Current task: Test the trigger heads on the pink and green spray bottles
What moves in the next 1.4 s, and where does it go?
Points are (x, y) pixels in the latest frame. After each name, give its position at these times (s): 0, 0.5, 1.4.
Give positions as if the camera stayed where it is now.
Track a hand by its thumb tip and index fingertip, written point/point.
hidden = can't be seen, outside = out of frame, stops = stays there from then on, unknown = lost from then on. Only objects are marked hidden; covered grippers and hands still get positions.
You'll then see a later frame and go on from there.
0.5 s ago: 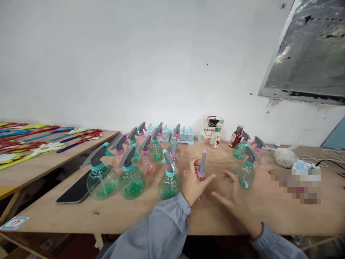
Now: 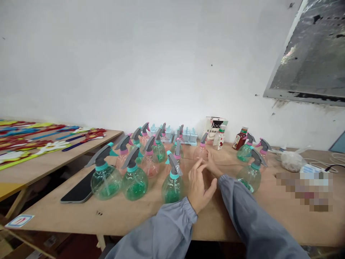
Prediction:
green spray bottle with teal collar: (173, 186) (173, 186) (170, 194)
pink spray bottle with grey trigger head: (200, 166) (195, 148) (195, 148)
green spray bottle with teal collar: (250, 176) (250, 176) (236, 176)
left hand: (212, 179)/(207, 165) (209, 176)/(207, 166) (180, 185)/(161, 163)

